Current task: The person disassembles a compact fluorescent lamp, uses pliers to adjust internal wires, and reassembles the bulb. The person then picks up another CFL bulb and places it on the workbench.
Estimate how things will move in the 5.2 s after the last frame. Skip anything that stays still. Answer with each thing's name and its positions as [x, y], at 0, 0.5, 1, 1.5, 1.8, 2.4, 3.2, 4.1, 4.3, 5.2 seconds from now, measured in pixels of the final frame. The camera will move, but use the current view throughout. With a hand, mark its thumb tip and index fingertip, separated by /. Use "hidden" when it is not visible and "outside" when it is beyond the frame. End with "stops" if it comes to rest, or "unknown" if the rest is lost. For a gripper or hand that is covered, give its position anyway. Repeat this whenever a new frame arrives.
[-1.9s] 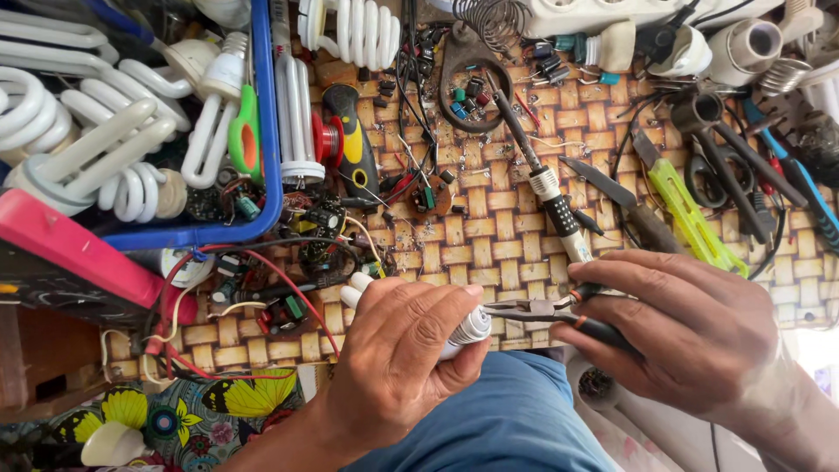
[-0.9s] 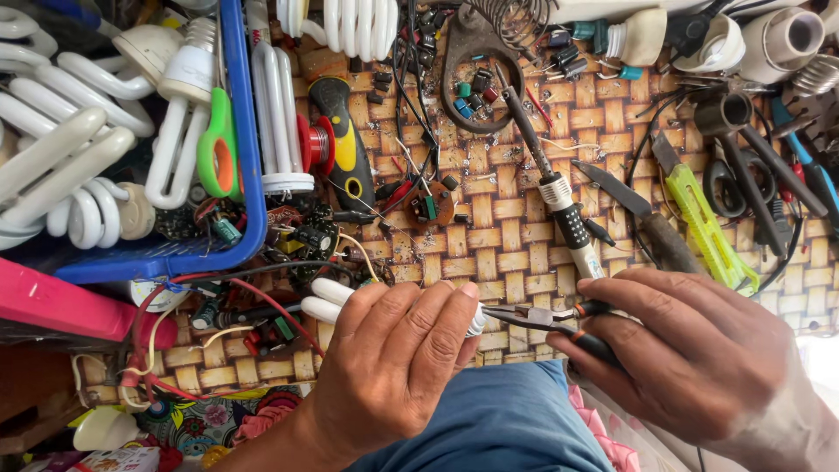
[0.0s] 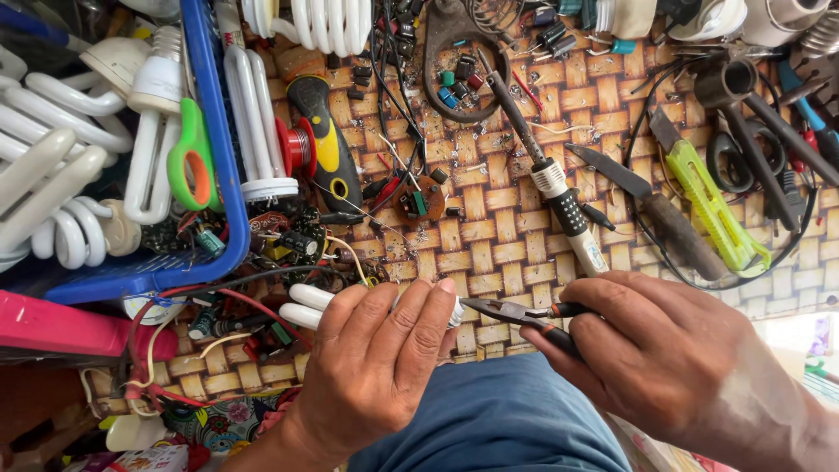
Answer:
white U-tube CFL bulb: [380, 311] [393, 317] [402, 317] [397, 317] [396, 317] [394, 316] [407, 312] [529, 282] [526, 279] [516, 276]
black-handled needle-nose pliers: [537, 319] [544, 325] [552, 333] [549, 338] [548, 339] [539, 335] [546, 320] [508, 271] stops
wooden-handled knife: [653, 203] [653, 203] [653, 203] [653, 203] [653, 203] [653, 203] [653, 203] [649, 186] [657, 159] [684, 174]
left hand: [461, 329]/[449, 287] [465, 339]/[455, 302] [463, 352]/[460, 306] [451, 372]/[457, 303] [458, 376]/[452, 309] [439, 324]/[452, 306] [476, 319]/[455, 293] [594, 290]/[556, 264] [595, 288]/[556, 268] [585, 290]/[554, 268]
right hand: [529, 341]/[592, 345] [545, 347]/[608, 352] [551, 350]/[593, 341] [545, 353]/[577, 338] [546, 354]/[591, 342] [536, 345]/[602, 348] [578, 312]/[601, 372] [665, 195]/[685, 180] [655, 167]/[660, 163] [629, 225]/[623, 215]

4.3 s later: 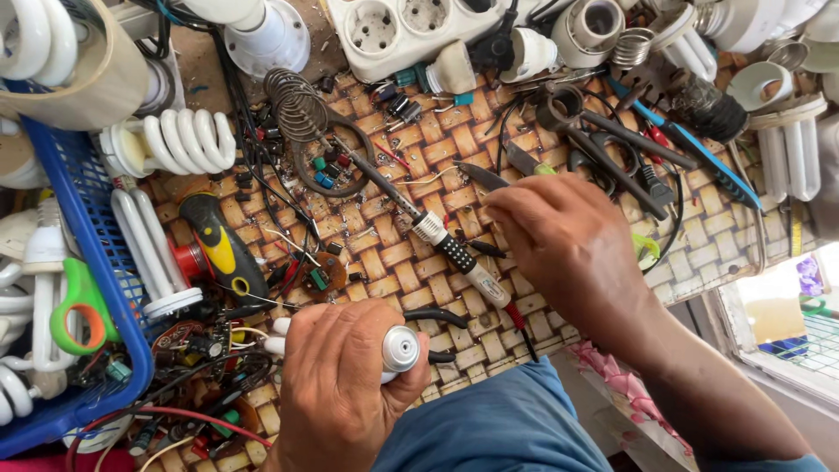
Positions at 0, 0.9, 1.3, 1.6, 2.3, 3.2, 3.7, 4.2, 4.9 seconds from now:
white U-tube CFL bulb: [363, 346] [347, 348] [338, 351] [325, 351] [321, 351] [370, 308] [371, 306] [372, 304] [377, 335]
wooden-handled knife: [505, 190] [525, 206] stops
left hand: [423, 340]/[397, 326] [402, 349]/[387, 330] [402, 356]/[383, 323] [388, 356]/[381, 323] [381, 353]/[386, 325] [438, 309]/[416, 279] [436, 302]/[416, 280] [438, 305]/[414, 279] [441, 342]/[422, 310]
right hand: [488, 205]/[494, 199] [457, 271]/[453, 261] [416, 363]/[408, 356] [415, 360]/[417, 351] [415, 362]/[418, 352] [517, 179]/[519, 165] [526, 119]/[526, 119] [534, 187]/[529, 185] [476, 328]/[465, 318]

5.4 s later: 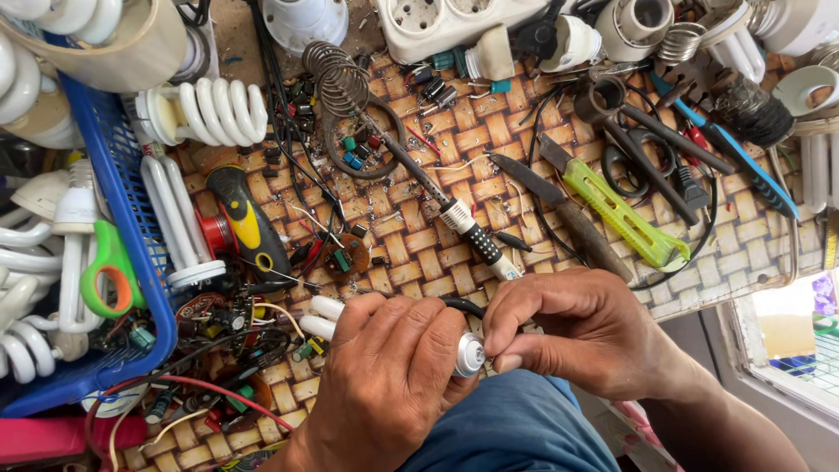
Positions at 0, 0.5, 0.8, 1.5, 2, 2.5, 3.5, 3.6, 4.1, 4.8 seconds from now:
white U-tube CFL bulb: [406, 340] [381, 343] [372, 343] [363, 364] [346, 364] [334, 376] [308, 369] [307, 368] stops
black-handled needle-nose pliers: [452, 304] [452, 304] [452, 304] [452, 304] [452, 304] [452, 304] [465, 401] [475, 384] [439, 367] [452, 358]
left hand: [481, 358]/[459, 321] [451, 348]/[444, 322] [445, 339]/[438, 323] [434, 370]/[434, 348] [420, 360]/[416, 343] [410, 370]/[385, 354] [375, 343]/[347, 360] [375, 341]/[347, 359] [375, 340]/[351, 352] [374, 344]/[354, 346]
right hand: [497, 357]/[494, 353] [478, 363]/[480, 352] [469, 361]/[473, 353] [450, 366]/[466, 376] [443, 368]/[463, 371] [442, 330]/[452, 319] outside/[469, 406] [498, 439]/[472, 402] [457, 400]/[405, 328] [447, 378]/[410, 301]

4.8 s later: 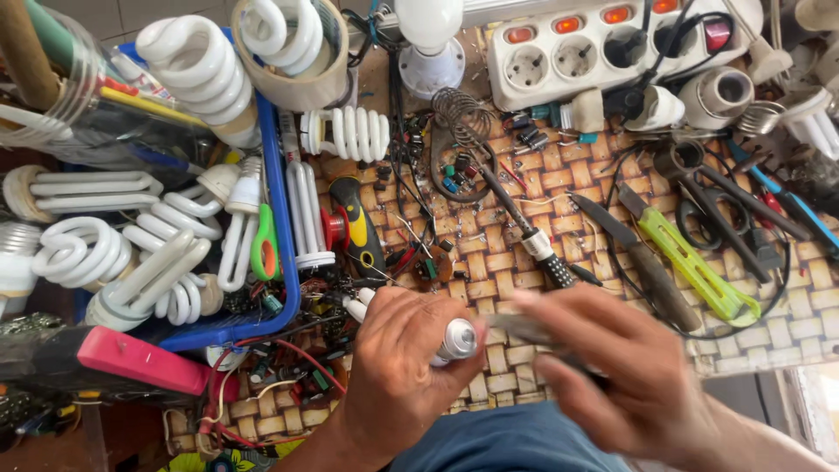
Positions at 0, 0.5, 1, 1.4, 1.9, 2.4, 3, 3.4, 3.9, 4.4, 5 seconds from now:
white U-tube CFL bulb: [430, 332] [386, 313] [398, 292] [415, 278] [427, 316] [427, 337] [435, 349] [451, 354] [465, 354] [471, 353] [452, 364]
black-handled needle-nose pliers: [557, 345] [494, 297] [467, 291] [443, 286] stops
left hand: [488, 326]/[468, 326] [437, 302]/[424, 315] [366, 229]/[413, 251] [447, 315]/[401, 224] [453, 363]/[431, 257] [462, 378]/[395, 275] [453, 389]/[397, 321] [463, 404]/[420, 331] [483, 408]/[425, 337] [474, 406]/[442, 348] [457, 404]/[427, 352]
right hand: [545, 365]/[520, 296] [490, 320]/[489, 279] [422, 352]/[436, 285] [436, 327]/[451, 293] [462, 273]/[446, 242] [478, 271]/[447, 257] [459, 268]/[431, 275] [467, 264]/[435, 279] [473, 262]/[436, 283] [479, 265]/[445, 281] [495, 291]/[472, 282]

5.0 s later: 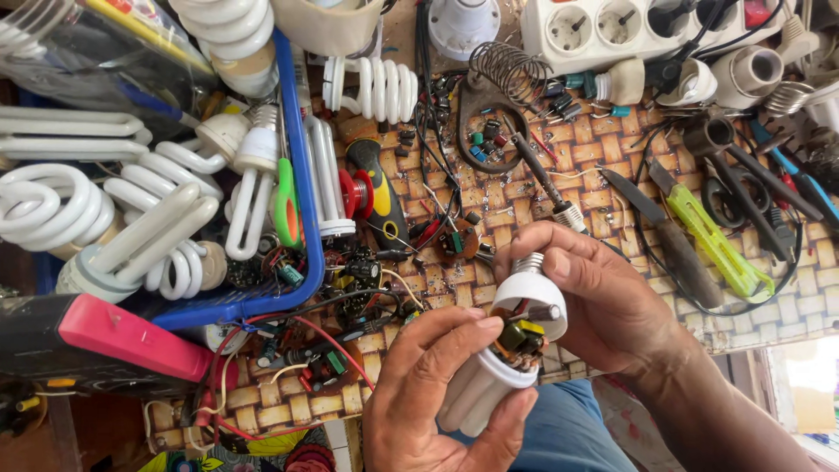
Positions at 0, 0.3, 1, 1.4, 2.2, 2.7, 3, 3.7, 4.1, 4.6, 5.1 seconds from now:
white U-tube CFL bulb: [511, 341] [524, 341] [518, 328] [511, 310] [504, 302] [504, 297] [502, 300] [503, 302] [502, 303] [501, 297] [499, 291]
left hand: [526, 383]/[492, 326] [544, 381]/[505, 346] [542, 360]/[497, 315] [526, 347]/[498, 286] [522, 322]/[496, 276] [519, 325]/[506, 289] [516, 326]/[502, 293] [518, 330]/[502, 299] [518, 330]/[498, 302] [517, 327]/[496, 296] [508, 318]/[487, 287]
right hand: [553, 262]/[519, 255] [565, 279]/[527, 260] [565, 262]/[526, 246] [558, 250]/[525, 247] [547, 260]/[522, 248] [539, 263]/[516, 256] [535, 263]/[515, 258] [535, 265]/[517, 254] [539, 266]/[521, 256] [540, 258]/[521, 248] [539, 245]/[513, 240]

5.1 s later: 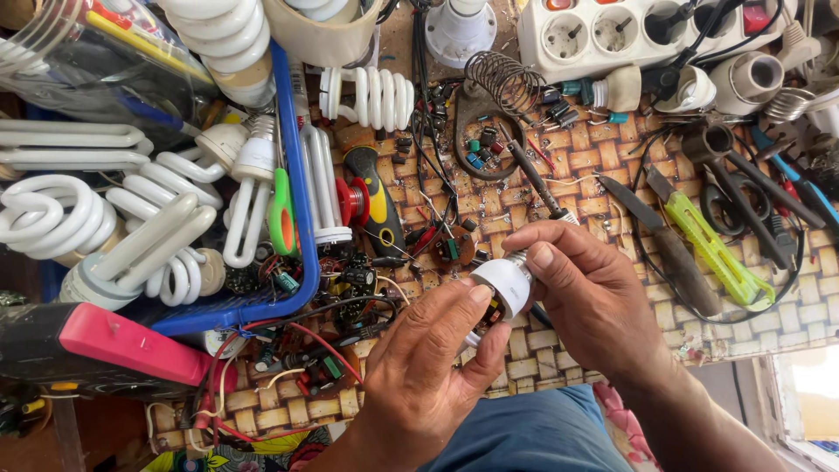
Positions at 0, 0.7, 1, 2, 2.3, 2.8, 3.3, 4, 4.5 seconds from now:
white U-tube CFL bulb: [494, 299] [492, 293] [494, 294] [493, 300] [490, 295] [488, 297] [488, 308] [477, 301] [471, 304]
left hand: [502, 326]/[480, 296] [509, 320]/[489, 294] [513, 319]/[493, 296] [507, 326]/[484, 297] [504, 323]/[485, 295] [500, 325]/[487, 295] [517, 340]/[479, 308] [505, 332]/[460, 298] [504, 345]/[450, 299]
right hand: [535, 253]/[510, 247] [522, 246]/[506, 245] [523, 247]/[505, 246] [520, 253]/[503, 250] [519, 251]/[498, 248] [517, 252]/[498, 249] [517, 270]/[505, 259] [505, 282]/[505, 260] [507, 277]/[496, 263]

